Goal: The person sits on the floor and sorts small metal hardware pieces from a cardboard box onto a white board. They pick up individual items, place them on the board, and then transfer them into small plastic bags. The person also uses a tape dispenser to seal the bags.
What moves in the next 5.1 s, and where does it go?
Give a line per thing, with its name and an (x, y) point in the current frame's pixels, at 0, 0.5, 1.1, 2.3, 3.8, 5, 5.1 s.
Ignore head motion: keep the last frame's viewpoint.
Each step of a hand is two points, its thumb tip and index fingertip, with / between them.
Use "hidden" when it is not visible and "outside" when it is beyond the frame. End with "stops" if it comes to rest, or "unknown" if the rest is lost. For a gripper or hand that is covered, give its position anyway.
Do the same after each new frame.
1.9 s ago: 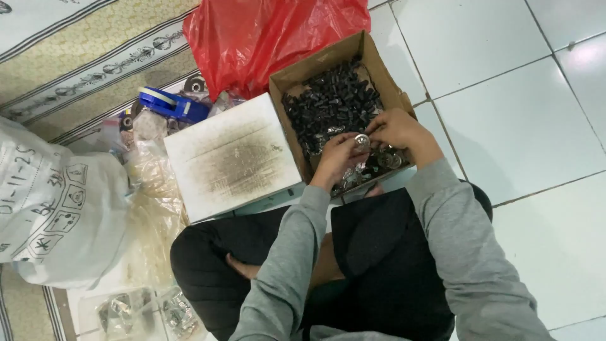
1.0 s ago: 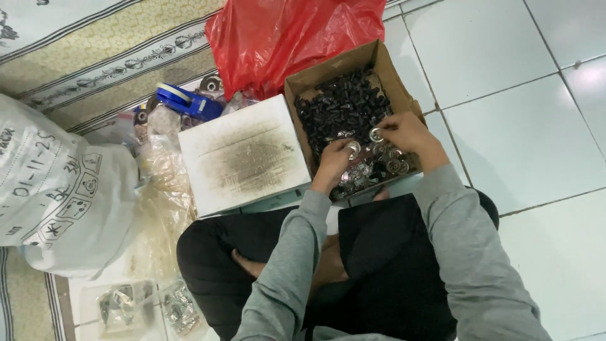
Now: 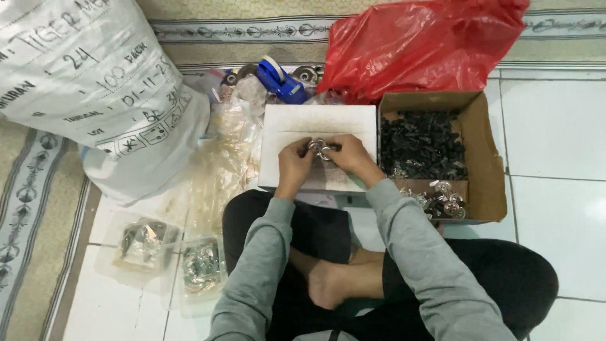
round silver metal disc: hidden hidden (424, 194) (431, 182) (394, 165) (315, 161) (315, 161)
round silver metal disc: hidden hidden (443, 187) (447, 182) (415, 163) (332, 160) (332, 160)
left hand: (314, 148)/(310, 139) (375, 182)/(381, 173) (430, 188)/(434, 182) (443, 180)/(437, 179) (405, 168)/(406, 158) (401, 196)/(409, 189) (409, 210)/(415, 205)
right hand: (323, 154)/(324, 143) (454, 209)/(461, 204) (449, 196)/(454, 196) (443, 182)/(443, 181) (414, 169)/(414, 164) (461, 210)/(466, 206) (458, 216)/(463, 216)

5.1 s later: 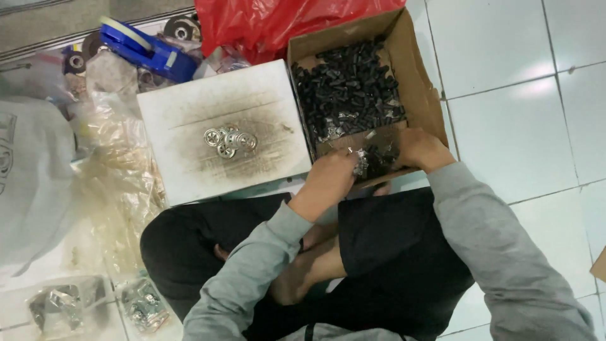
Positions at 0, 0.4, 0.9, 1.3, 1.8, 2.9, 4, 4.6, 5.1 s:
round silver metal disc: hidden hidden hidden (356, 131) (336, 110) (344, 121) (303, 132) (308, 129) (326, 108)
left hand: (347, 171)/(353, 163) (353, 147)/(355, 147) (376, 143)/(377, 135) (357, 134)/(362, 124) (337, 113)/(342, 102) (344, 117)/(349, 107) (302, 131)/(307, 119) (307, 128)/(312, 116) (328, 106)/(329, 103)
right hand: (398, 156)/(403, 154) (381, 152)/(385, 146) (377, 140)/(375, 135) (396, 148)/(398, 140) (388, 155)/(391, 148) (372, 133)/(366, 109) (327, 137)/(329, 128) (341, 140)/(337, 135) (353, 112)/(349, 108)

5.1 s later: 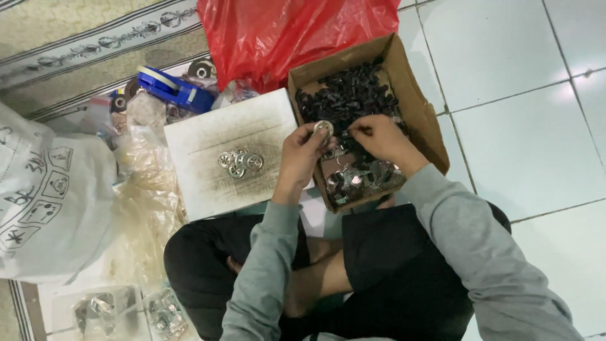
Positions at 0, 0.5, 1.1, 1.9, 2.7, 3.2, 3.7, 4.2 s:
round silver metal disc: (323, 130) (281, 159) (291, 164) (295, 165) (361, 115) (285, 149) (234, 162) (237, 179)
round silver metal disc: hidden hidden hidden hidden (376, 109) (299, 143) (251, 159) (254, 166)
left hand: (324, 128)/(326, 125) (283, 161)/(285, 158) (290, 164)/(294, 159) (294, 163)/(299, 159) (373, 114)/(368, 95) (290, 154)/(292, 138) (234, 168)/(232, 157) (215, 162)/(215, 157)
right hand: (352, 132)/(349, 129) (374, 135)/(362, 127) (340, 149)/(340, 134) (345, 149)/(350, 141) (373, 112)/(372, 100) (299, 144)/(299, 135) (250, 158)/(252, 154) (377, 112)/(382, 109)

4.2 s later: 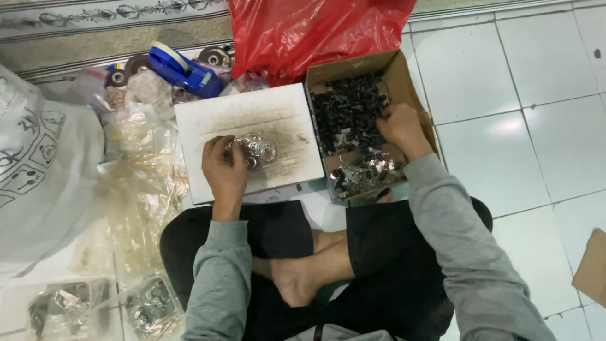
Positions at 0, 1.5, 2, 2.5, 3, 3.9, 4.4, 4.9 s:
left hand: (234, 142)/(234, 138) (379, 136)/(379, 137) (376, 137)/(378, 130) (381, 128)/(382, 124) (375, 129)/(375, 131) (226, 178)/(214, 159) (243, 165)/(236, 151) (235, 161)/(233, 155)
right hand: (379, 117)/(382, 115) (435, 129)/(426, 127) (434, 122)/(430, 123) (437, 120)/(433, 120) (439, 118)/(436, 116) (349, 136)/(347, 125) (264, 160)/(267, 139) (369, 182)/(367, 181)

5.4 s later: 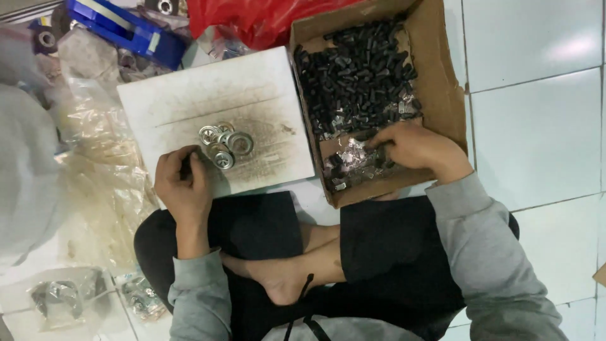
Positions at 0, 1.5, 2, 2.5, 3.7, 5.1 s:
left hand: (190, 153)/(196, 148) (97, 139)/(85, 134) (77, 131)/(78, 127) (242, 215)/(241, 210) (85, 193)/(81, 186) (31, 235)/(29, 224)
right hand: (386, 147)/(374, 147) (170, 204)/(157, 189) (269, 218)/(260, 211) (246, 248)/(241, 238) (256, 239)/(252, 231) (256, 239)/(253, 230)

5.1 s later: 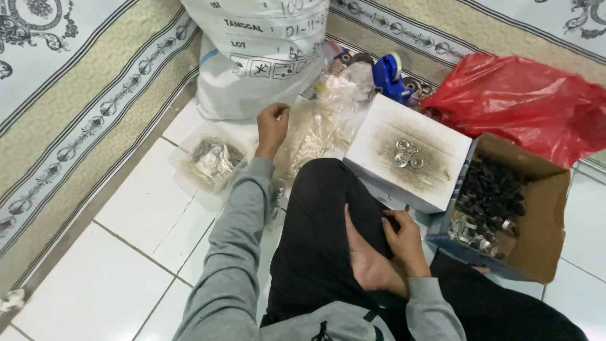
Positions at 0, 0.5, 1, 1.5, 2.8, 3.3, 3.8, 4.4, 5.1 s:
small clear plastic bag: (295, 121) (370, 143) (426, 179) (455, 203) (458, 209) (454, 216) (435, 219) (408, 205) (423, 187)
left hand: (286, 110)/(288, 106) (351, 118)/(354, 114) (403, 152)/(404, 145) (458, 237)/(459, 237) (425, 210)/(424, 213) (437, 217)/(436, 199) (418, 213)/(424, 202) (407, 212)/(408, 204) (412, 203)/(420, 189)
right hand: (384, 217)/(383, 212) (394, 184)/(421, 160) (452, 207)/(449, 211) (452, 228)/(458, 209) (454, 226)/(452, 221) (457, 235)/(481, 217) (440, 234)/(445, 230) (422, 225)/(420, 215) (431, 205)/(440, 186)

